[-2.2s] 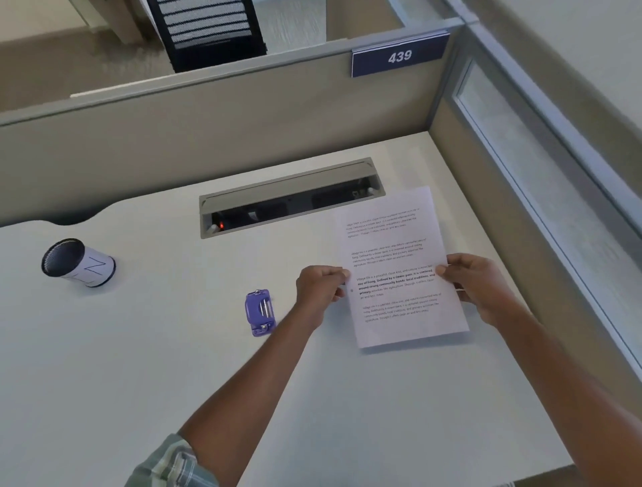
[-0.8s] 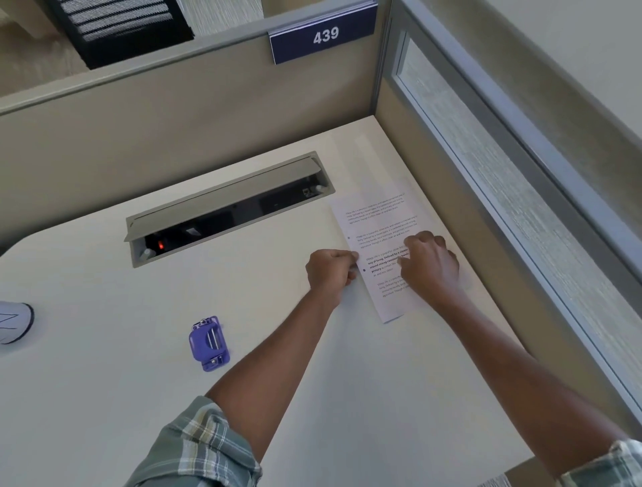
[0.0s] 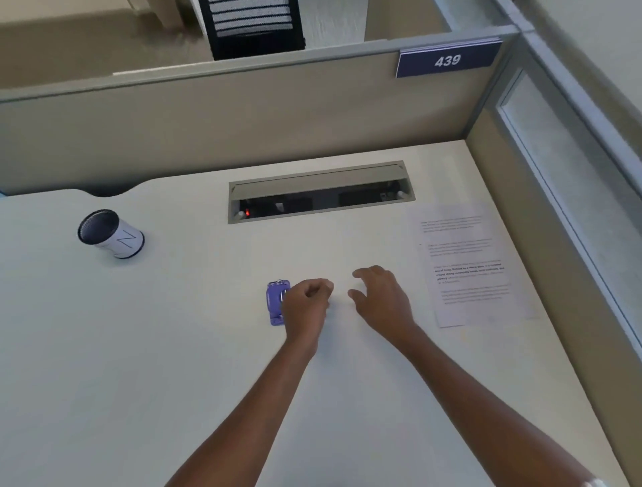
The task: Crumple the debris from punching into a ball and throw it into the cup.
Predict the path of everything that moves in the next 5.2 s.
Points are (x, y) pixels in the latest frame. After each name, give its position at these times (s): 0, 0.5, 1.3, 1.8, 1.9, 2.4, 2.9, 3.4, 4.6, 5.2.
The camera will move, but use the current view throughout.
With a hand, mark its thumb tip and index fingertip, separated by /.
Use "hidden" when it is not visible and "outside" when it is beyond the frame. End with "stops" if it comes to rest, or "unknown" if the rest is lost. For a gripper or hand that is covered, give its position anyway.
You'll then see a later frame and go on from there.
purple hole puncher: (277, 302) (280, 302) (280, 301) (250, 294) (237, 294) (150, 306) (119, 317) stops
left hand: (324, 284)/(327, 285) (268, 300)/(266, 291) (270, 303)/(273, 293) (237, 295)/(241, 285) (219, 295)/(221, 286) (132, 308)/(136, 296) (104, 320)/(109, 308) (89, 315)/(88, 307) (276, 292)/(269, 297) (274, 290)/(277, 293)
right hand: (354, 291)/(357, 275) (297, 302)/(296, 298) (294, 305)/(292, 311) (265, 297)/(261, 302) (248, 297)/(244, 301) (166, 311)/(167, 314) (132, 325)/(131, 327) (130, 324)/(128, 323) (308, 321)/(304, 315) (308, 319)/(298, 314)

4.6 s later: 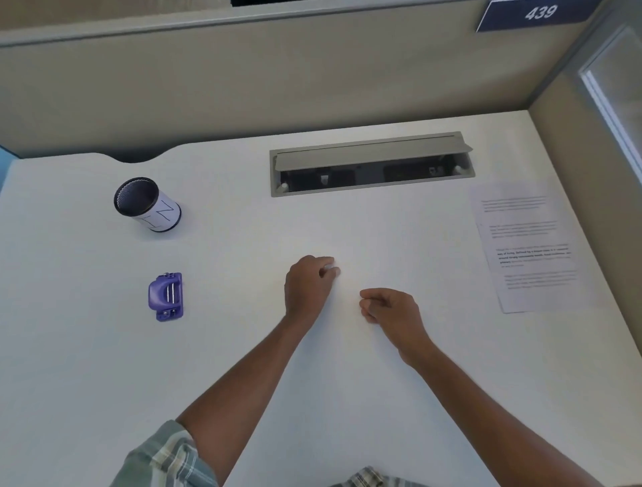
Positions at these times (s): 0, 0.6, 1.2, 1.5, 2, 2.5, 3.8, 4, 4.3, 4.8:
left hand: (333, 272)/(330, 277) (331, 270)/(333, 274) (309, 287)/(312, 290) (315, 284)/(318, 288) (329, 267)/(333, 271) (329, 269)/(323, 280) (325, 274)/(329, 275) (326, 277)/(329, 277) (328, 278)/(328, 278) (303, 280)/(303, 282)
right hand: (369, 304)/(363, 297) (367, 301)/(356, 296) (347, 299)/(354, 308) (351, 300)/(352, 308) (350, 298)/(347, 301) (361, 305)/(363, 310) (361, 306)/(363, 309) (361, 306)/(362, 310) (362, 305)/(363, 310) (347, 286)/(347, 288)

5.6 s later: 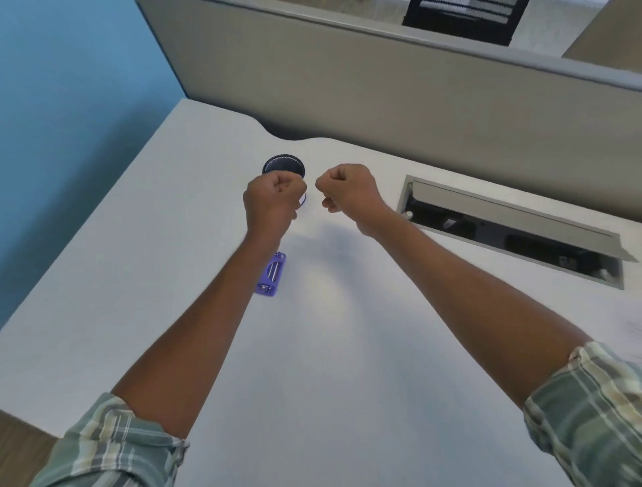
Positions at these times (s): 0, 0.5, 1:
left hand: (298, 186)/(301, 191) (273, 168)/(276, 174) (272, 167)/(273, 171)
right hand: (323, 189)/(328, 196) (299, 170)/(305, 178) (295, 169)/(298, 174)

